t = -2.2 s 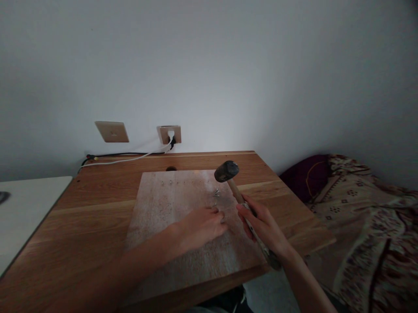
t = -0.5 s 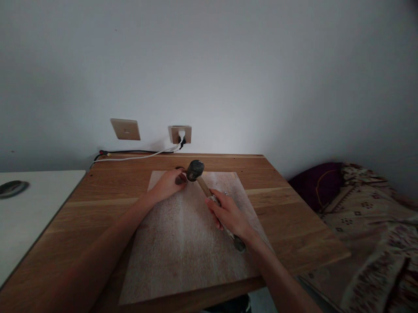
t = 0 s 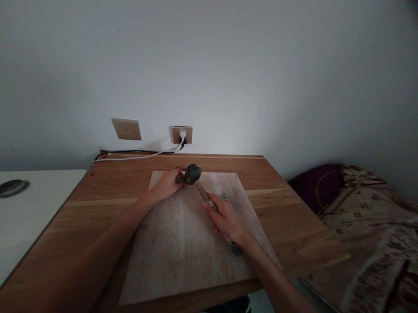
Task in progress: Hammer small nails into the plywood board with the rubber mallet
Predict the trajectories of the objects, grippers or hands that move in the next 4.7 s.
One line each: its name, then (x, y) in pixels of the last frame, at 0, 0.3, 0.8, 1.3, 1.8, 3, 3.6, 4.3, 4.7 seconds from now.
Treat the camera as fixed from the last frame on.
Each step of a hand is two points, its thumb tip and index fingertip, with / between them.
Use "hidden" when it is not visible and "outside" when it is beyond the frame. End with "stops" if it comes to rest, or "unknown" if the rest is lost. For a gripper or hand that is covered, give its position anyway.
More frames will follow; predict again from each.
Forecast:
rubber mallet: (208, 201) (208, 202) (254, 200) (240, 201) (223, 202) (233, 197) (249, 202) (234, 203) (226, 202)
left hand: (184, 184)/(190, 172) (183, 183)/(189, 173) (220, 212)/(222, 219) (191, 180)/(195, 181) (190, 183)/(196, 178) (201, 188)/(205, 177) (213, 194)/(215, 197) (200, 182)/(203, 183) (197, 184)/(202, 174)
right hand: (203, 205)/(199, 205) (204, 205)/(202, 207) (248, 197)/(245, 199) (236, 201)/(237, 211) (218, 202)/(220, 209) (229, 198)/(228, 204) (244, 201)/(245, 211) (229, 202)/(231, 212) (220, 204)/(220, 209)

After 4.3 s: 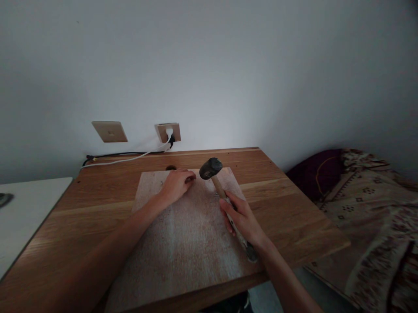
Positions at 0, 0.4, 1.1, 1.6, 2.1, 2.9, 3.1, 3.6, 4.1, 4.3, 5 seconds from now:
rubber mallet: (224, 200) (216, 200) (227, 198) (247, 200) (242, 201) (223, 201) (224, 201) (225, 201) (246, 201) (246, 200) (242, 200)
left hand: (191, 180)/(195, 181) (189, 182)/(194, 172) (199, 185)/(203, 173) (222, 200)/(222, 201) (199, 179)/(202, 179) (196, 182)/(203, 170) (197, 182)/(203, 171) (197, 180)/(202, 171) (221, 197)/(222, 201) (216, 193)/(221, 195) (208, 179)/(212, 179)
right hand: (219, 200)/(222, 209) (210, 202)/(211, 207) (221, 199)/(220, 204) (242, 199)/(243, 209) (236, 201)/(238, 211) (219, 202)/(214, 202) (218, 202)/(215, 204) (220, 202)/(218, 204) (240, 200)/(241, 210) (239, 200)/(241, 210) (235, 198)/(236, 205)

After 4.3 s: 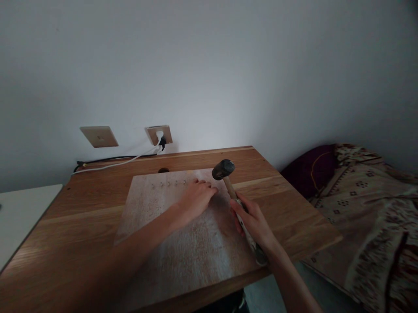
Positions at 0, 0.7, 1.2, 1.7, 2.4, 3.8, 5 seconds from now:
rubber mallet: (236, 200) (232, 200) (225, 200) (233, 199) (241, 202) (234, 201) (233, 208)
left hand: (208, 194)/(213, 196) (201, 180)/(204, 179) (197, 181)/(203, 171) (205, 191)/(209, 183) (208, 177)/(213, 178) (207, 181)/(213, 171) (205, 181)/(210, 171)
right hand: (229, 199)/(232, 210) (225, 198)/(226, 205) (219, 201)/(216, 202) (227, 197)/(226, 202) (237, 200)/(239, 210) (227, 200)/(225, 203) (229, 204)/(226, 206)

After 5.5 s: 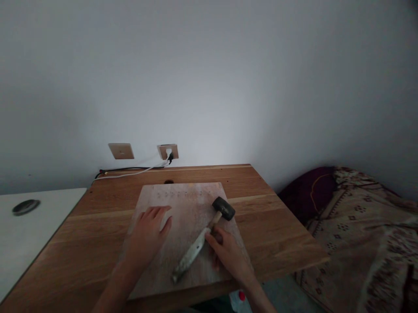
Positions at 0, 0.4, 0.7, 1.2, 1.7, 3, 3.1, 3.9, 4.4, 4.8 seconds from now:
rubber mallet: (206, 235) (210, 217) stops
plywood board: (185, 233) (184, 235) (223, 223) (242, 216) (214, 209) (193, 215) stops
left hand: (165, 219)/(167, 212) (133, 250)/(140, 245) (194, 246)/(193, 234) (218, 257)/(219, 239) (183, 245)/(181, 231) (152, 260)/(150, 243) (152, 260)/(151, 243) (152, 262)/(151, 244) (154, 261)/(152, 242) (152, 258)/(152, 243)
right hand: (207, 231)/(206, 238) (227, 242)/(225, 231) (262, 228)/(260, 221) (296, 237)/(294, 227) (265, 235)/(263, 223) (251, 239)/(250, 226) (251, 239)/(250, 226) (249, 241)/(245, 226) stops

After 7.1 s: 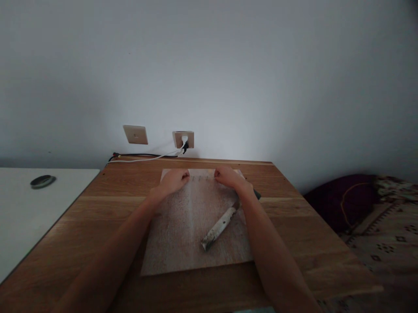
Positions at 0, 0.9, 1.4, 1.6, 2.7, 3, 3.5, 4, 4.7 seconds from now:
left hand: (188, 179)/(188, 180) (194, 178)/(193, 180) (193, 178)/(194, 178) (192, 166)/(189, 170) (206, 175)/(202, 181) (208, 177)/(203, 185) (210, 197)/(217, 200) (207, 173)/(221, 162) (163, 267)/(173, 246)
right hand: (218, 178)/(215, 179) (206, 174)/(205, 176) (200, 177)/(200, 178) (201, 176)/(198, 177) (202, 156)/(198, 151) (206, 155)/(202, 150) (204, 159)/(201, 154) (224, 146)/(216, 151) (257, 244)/(250, 231)

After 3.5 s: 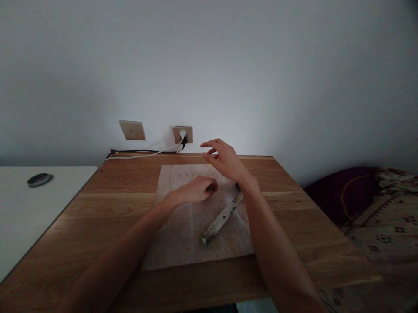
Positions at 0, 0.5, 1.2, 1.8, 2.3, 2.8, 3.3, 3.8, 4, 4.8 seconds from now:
rubber mallet: (229, 210) (229, 210) (229, 210) (229, 210) (229, 210) (229, 210) (219, 219) (180, 214) (153, 206) (173, 188)
plywood board: (202, 209) (202, 209) (206, 204) (144, 206) (134, 211) (188, 220) stops
left hand: (209, 192)/(216, 195) (206, 167)/(220, 156) (164, 262)/(173, 241) (66, 267)/(80, 248) (51, 274)/(69, 257) (148, 268)/(148, 251) (206, 234)/(206, 227) (174, 226)/(172, 240) (157, 218)/(152, 233) (177, 198)/(166, 209)
right hand: (203, 154)/(199, 149) (222, 139)/(214, 145) (257, 237)/(250, 225) (191, 249)/(192, 222) (184, 251)/(184, 229) (249, 251)/(244, 237) (254, 251)/(248, 240) (236, 227)/(227, 220) (207, 211)/(203, 208) (219, 181)/(217, 182)

